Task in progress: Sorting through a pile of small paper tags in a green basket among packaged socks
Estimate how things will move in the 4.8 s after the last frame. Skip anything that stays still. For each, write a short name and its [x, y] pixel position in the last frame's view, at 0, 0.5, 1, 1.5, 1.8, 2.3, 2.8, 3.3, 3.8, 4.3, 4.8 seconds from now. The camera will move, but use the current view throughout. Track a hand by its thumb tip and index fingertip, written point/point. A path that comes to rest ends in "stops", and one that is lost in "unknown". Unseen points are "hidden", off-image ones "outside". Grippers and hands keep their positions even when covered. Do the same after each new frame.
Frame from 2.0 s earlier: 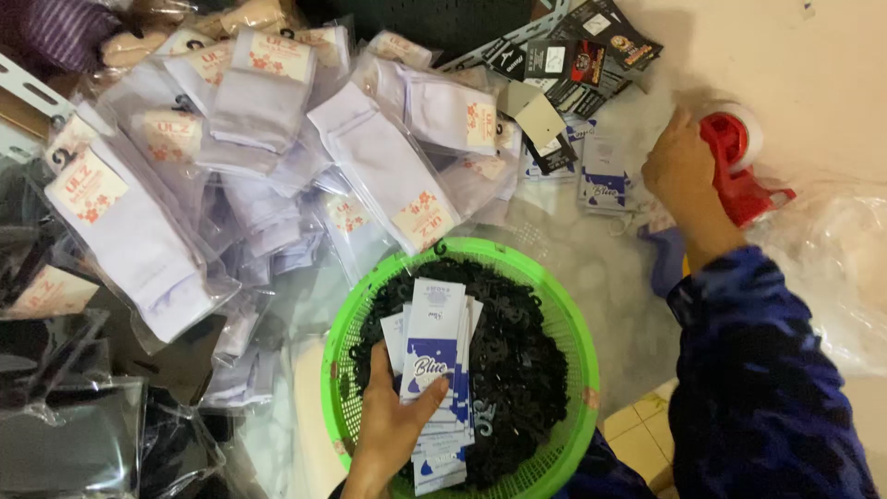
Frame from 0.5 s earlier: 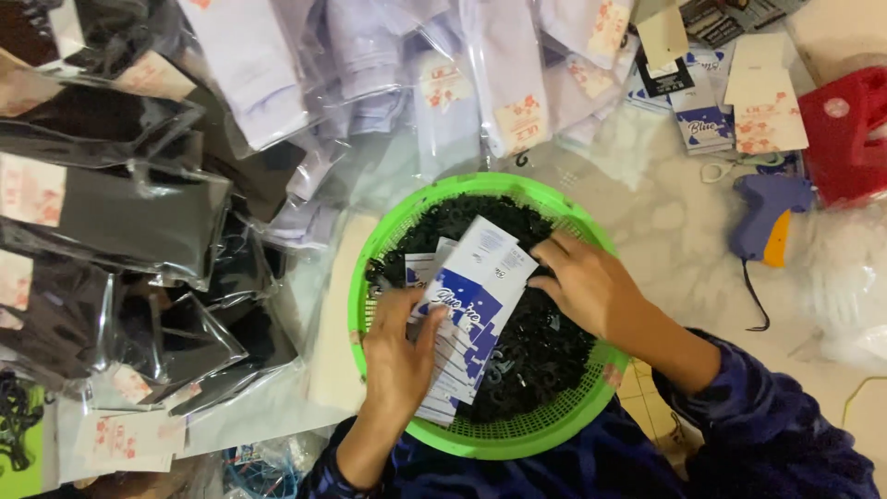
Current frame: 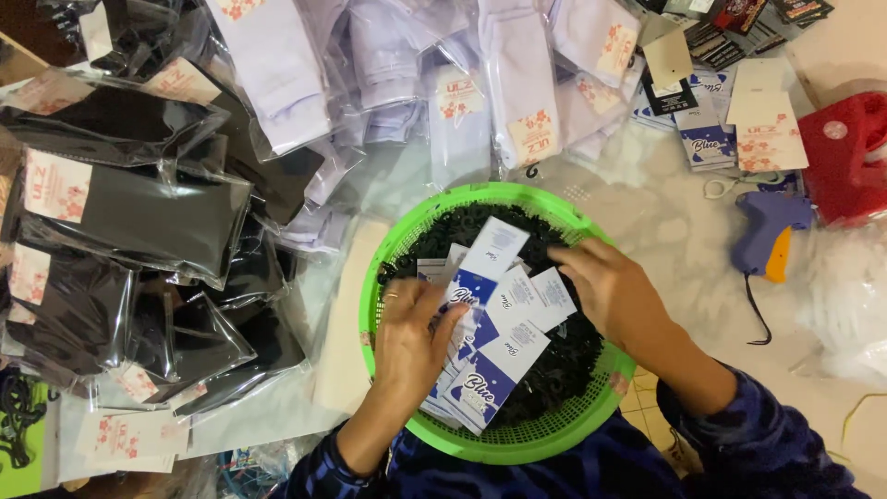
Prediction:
blue and white paper tag: [475, 277] [531, 261] [548, 272] [555, 276] [614, 237] [692, 175] stops
blue and white paper tag: hidden hidden hidden hidden hidden [513, 272] [529, 279] [546, 272] [601, 246] [656, 219] [656, 219]
blue and white paper tag: hidden hidden hidden hidden hidden hidden hidden hidden hidden [511, 266] [531, 265]
left hand: [466, 306]/[447, 304] [531, 294]/[537, 273] [533, 308]/[544, 282] [536, 316]/[543, 301] [533, 309]/[535, 275] [504, 287]/[488, 301] [496, 276]/[509, 293] [519, 290]/[535, 302] [499, 301]/[486, 248] [493, 273]/[478, 285] [510, 272]/[514, 294]
right hand: [569, 270]/[552, 258] [539, 293]/[526, 267] [558, 290]/[561, 281] [551, 298]/[552, 301] [620, 256]/[627, 241] [580, 274]/[575, 257] [548, 285]/[528, 277] [546, 294]/[532, 299] [628, 232]/[614, 229] [575, 252]/[571, 252] [548, 270]/[538, 255]

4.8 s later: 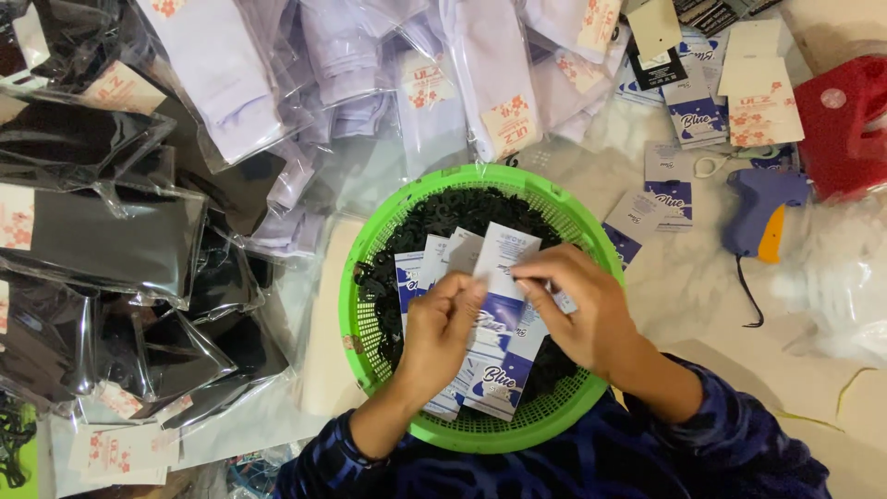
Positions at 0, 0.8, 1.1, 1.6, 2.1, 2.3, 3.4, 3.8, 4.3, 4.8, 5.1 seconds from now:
blue and white paper tag: [498, 284] [512, 283] [518, 284] [666, 211] stops
blue and white paper tag: hidden hidden hidden hidden [512, 301] [514, 302] [517, 289] [513, 290] [512, 292] [630, 184] [630, 184]
left hand: [483, 284]/[489, 304] [497, 307]/[507, 295] [498, 310]/[506, 298] [526, 386]/[498, 331] [484, 300]/[480, 298] [486, 296]/[480, 302] [492, 300]/[490, 298] [491, 301]/[491, 299] [500, 314]/[513, 289] [551, 353]/[507, 293] [494, 304]/[482, 301]
right hand: [522, 280]/[509, 267] [517, 287]/[516, 286] [522, 290]/[512, 293] [608, 292]/[601, 295] [563, 340]/[556, 340] [563, 346]/[557, 346] [550, 352]/[556, 344] [542, 350]/[553, 328] [521, 307]/[522, 301] [603, 290]/[610, 286] [555, 355]/[561, 357]

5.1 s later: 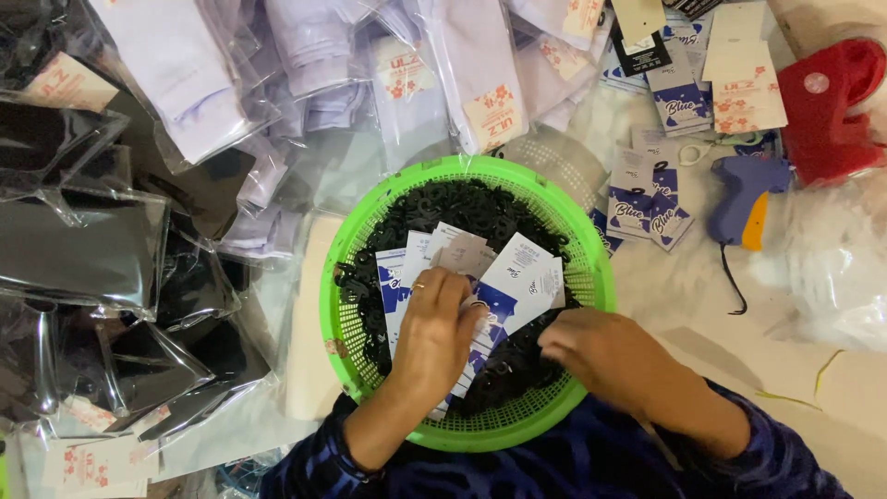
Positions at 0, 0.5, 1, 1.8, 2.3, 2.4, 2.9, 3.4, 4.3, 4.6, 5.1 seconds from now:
blue and white paper tag: [499, 288] [503, 296] [495, 291] [621, 223] [621, 223] [621, 223] [621, 223] [621, 223] [621, 223] [621, 223] hidden
blue and white paper tag: hidden hidden hidden [480, 286] [485, 294] [494, 296] [486, 299] [490, 298] [511, 314] [567, 254] [663, 159]
left hand: [481, 305]/[468, 303] [480, 310]/[472, 318] [478, 317]/[490, 304] [490, 324]/[454, 274] [471, 307]/[471, 308] [478, 310]/[485, 309] [481, 312]/[490, 309] [478, 311]/[489, 309] [504, 337]/[517, 305] [504, 316]/[511, 286] [466, 305]/[468, 303]
right hand: [544, 353]/[550, 355] [537, 297]/[537, 286] [515, 298]/[502, 286] [590, 289]/[600, 277] [545, 331]/[529, 322] [544, 316]/[531, 304] [499, 316]/[483, 292] [495, 312]/[491, 310] [508, 329]/[509, 323] [574, 269]/[589, 254] [537, 342]/[523, 326]

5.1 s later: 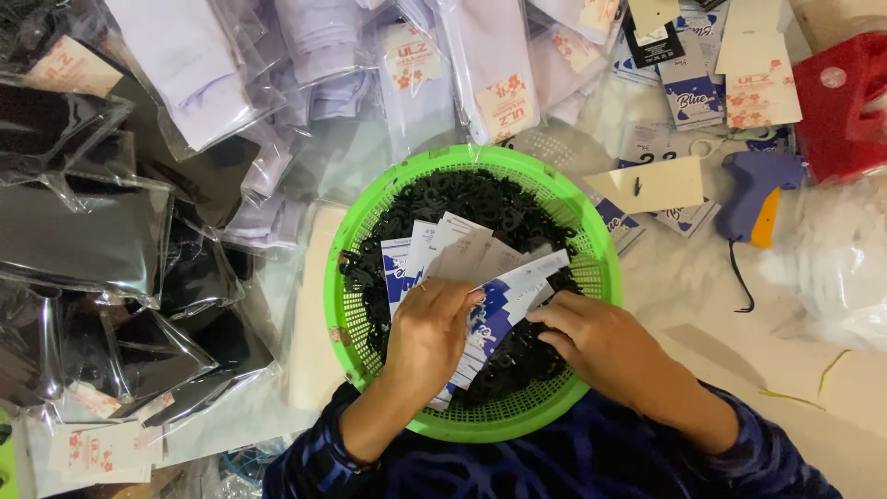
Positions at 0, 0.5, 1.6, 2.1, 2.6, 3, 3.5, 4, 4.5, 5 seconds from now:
blue and white paper tag: [506, 294] [501, 287] [625, 137] stops
blue and white paper tag: hidden hidden [503, 291] [508, 305] [508, 290] [519, 299] [521, 299] [521, 304] [613, 187] [613, 187]
blue and white paper tag: hidden hidden hidden hidden hidden hidden hidden hidden [496, 285] [481, 297]
left hand: [471, 296]/[474, 294] [479, 299]/[483, 295] [500, 314]/[480, 269] [477, 302]/[473, 299] [484, 308]/[487, 303] [498, 315]/[511, 298] [506, 326]/[511, 303] [508, 334]/[508, 325] [495, 347]/[492, 299] [460, 289]/[449, 322]
right hand: [541, 335]/[528, 318] [531, 310]/[523, 301] [547, 352]/[543, 319] [554, 337]/[542, 312] [568, 323]/[550, 309] [527, 322]/[529, 305] [535, 314]/[540, 310] [520, 328]/[524, 326] [570, 299]/[576, 303] [560, 305]/[542, 295]

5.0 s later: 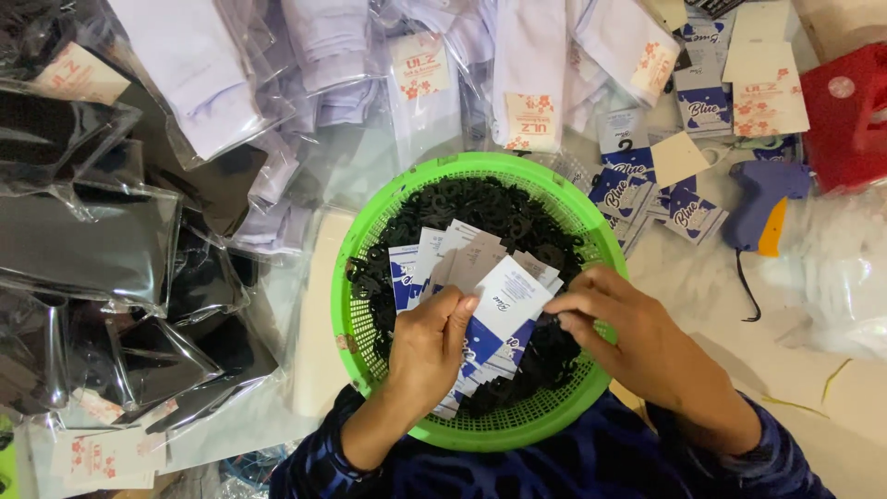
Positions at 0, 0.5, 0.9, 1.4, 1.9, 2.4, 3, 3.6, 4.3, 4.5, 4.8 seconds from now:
blue and white paper tag: [495, 313] [497, 317] [500, 330] [512, 337] [526, 340] [596, 189] [596, 189] [596, 189] hidden hidden hidden
blue and white paper tag: hidden hidden hidden hidden hidden [506, 309] [480, 290] [514, 315] [638, 165] stops
left hand: [469, 300]/[457, 333] [481, 298]/[483, 312] [484, 310]/[484, 335] [493, 317]/[505, 310] [504, 333]/[515, 301] [524, 349]/[484, 295] [462, 301]/[457, 298] [499, 332]/[508, 313] [510, 347]/[491, 294] [491, 317]/[480, 320] [462, 300]/[465, 290]
right hand: [569, 317]/[551, 307] [579, 310]/[579, 292] [512, 318]/[507, 312] [512, 325]/[516, 317] [517, 338]/[521, 335] [532, 334]/[523, 295] [545, 328]/[517, 293] [510, 321]/[507, 318] [569, 293]/[558, 267] [563, 284]/[555, 270] [577, 279]/[573, 269]

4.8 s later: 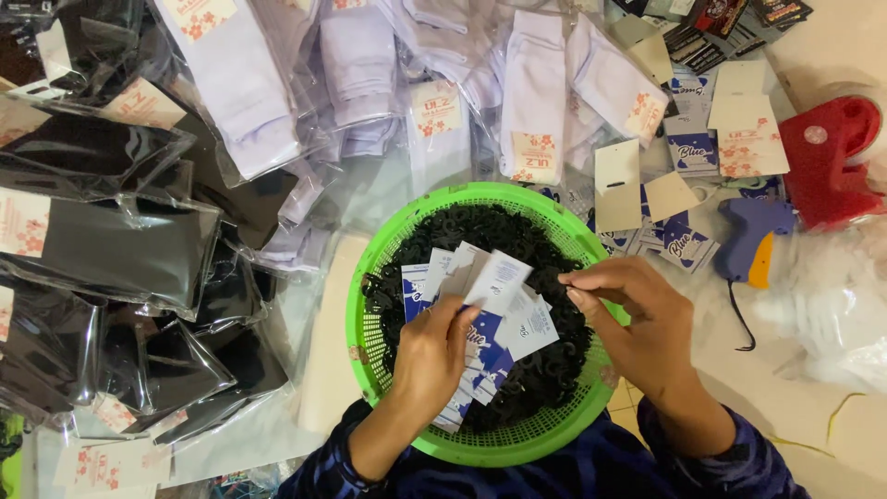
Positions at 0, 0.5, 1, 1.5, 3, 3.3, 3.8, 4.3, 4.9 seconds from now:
blue and white paper tag: [486, 302] [503, 331] [533, 330] [615, 246] stops
blue and white paper tag: hidden hidden hidden [498, 331] [492, 308] [491, 311] [512, 332] [591, 272] [658, 282]
left hand: [469, 313]/[472, 305] [482, 324]/[492, 314] [502, 336]/[518, 318] [489, 327]/[475, 336] [483, 316]/[472, 332] [477, 317]/[474, 329] [498, 335]/[506, 344] [523, 359]/[511, 330] [477, 320]/[475, 321]
right hand: [575, 293]/[571, 283] [501, 315]/[507, 311] [540, 315]/[545, 311] [551, 332]/[554, 317] [508, 321]/[497, 309] [496, 327]/[494, 317] [509, 349]/[505, 340] [605, 266]/[622, 235] [548, 297]/[543, 282]

